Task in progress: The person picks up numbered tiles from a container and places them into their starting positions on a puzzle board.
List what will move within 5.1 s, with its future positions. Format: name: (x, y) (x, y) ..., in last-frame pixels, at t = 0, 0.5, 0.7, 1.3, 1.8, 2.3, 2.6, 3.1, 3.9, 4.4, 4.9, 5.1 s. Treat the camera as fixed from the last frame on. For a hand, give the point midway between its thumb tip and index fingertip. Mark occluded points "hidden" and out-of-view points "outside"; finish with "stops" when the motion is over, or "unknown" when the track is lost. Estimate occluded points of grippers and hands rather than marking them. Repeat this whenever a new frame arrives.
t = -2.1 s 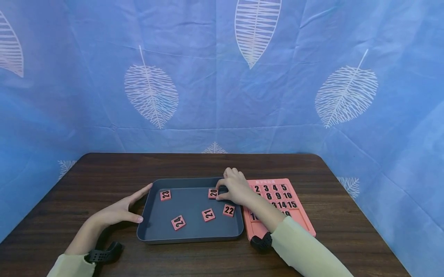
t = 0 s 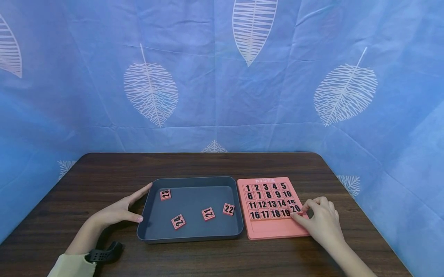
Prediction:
pink number 21 tile: (208, 213) (208, 213) (208, 213) (208, 213) (208, 213) (208, 213) (208, 213) (208, 214) (232, 204) (253, 209) (262, 223) (261, 225)
right hand: (301, 216) (304, 219) (304, 218) (271, 207) (235, 206) (217, 212) (215, 213) (215, 215) (240, 210) (261, 215) (270, 229) (269, 232)

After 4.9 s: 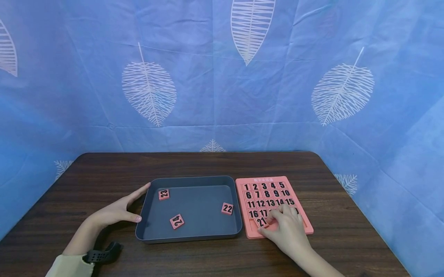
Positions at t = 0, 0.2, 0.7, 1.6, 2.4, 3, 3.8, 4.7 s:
pink number 22 tile: (227, 209) (227, 209) (227, 209) (227, 209) (228, 208) (228, 208) (241, 205) (270, 224)
right hand: (269, 228) (268, 231) (266, 232) (238, 210) (229, 211) (230, 211) (244, 207) (274, 226)

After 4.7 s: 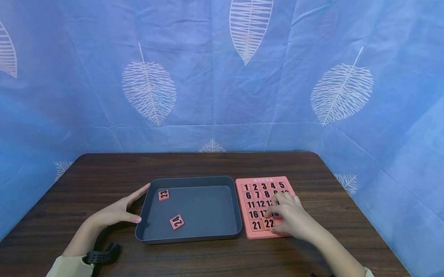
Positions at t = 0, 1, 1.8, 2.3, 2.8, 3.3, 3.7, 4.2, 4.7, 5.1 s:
pink number 23 tile: (164, 195) (164, 195) (164, 195) (164, 195) (164, 195) (164, 195) (164, 195) (163, 195) (165, 194) (169, 185)
right hand: (273, 225) (264, 222) (213, 213) (187, 207) (176, 194) (173, 190) (173, 190) (169, 195) (172, 195) (177, 187)

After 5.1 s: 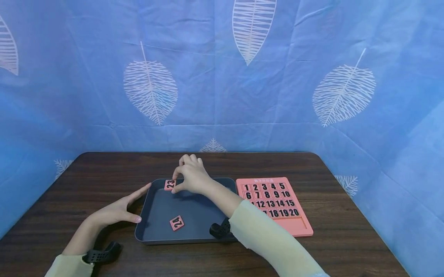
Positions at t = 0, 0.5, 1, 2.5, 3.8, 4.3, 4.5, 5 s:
pink number 23 tile: (170, 185) (187, 185) (216, 194) (280, 220) (278, 223) stops
right hand: (178, 187) (195, 188) (223, 198) (287, 225) (286, 231) (284, 227) (277, 220) (240, 215)

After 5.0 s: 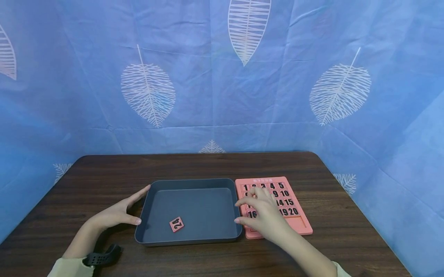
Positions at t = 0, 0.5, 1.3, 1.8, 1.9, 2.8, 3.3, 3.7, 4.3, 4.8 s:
pink number 24 tile: (177, 225) (177, 225) (176, 224) (177, 224) (179, 223) (204, 206) (233, 205) (260, 208) (285, 217) (291, 222)
right hand: (240, 215) (202, 216) (183, 224) (183, 225) (184, 224) (211, 210) (240, 210) (266, 215) (290, 222) (296, 226)

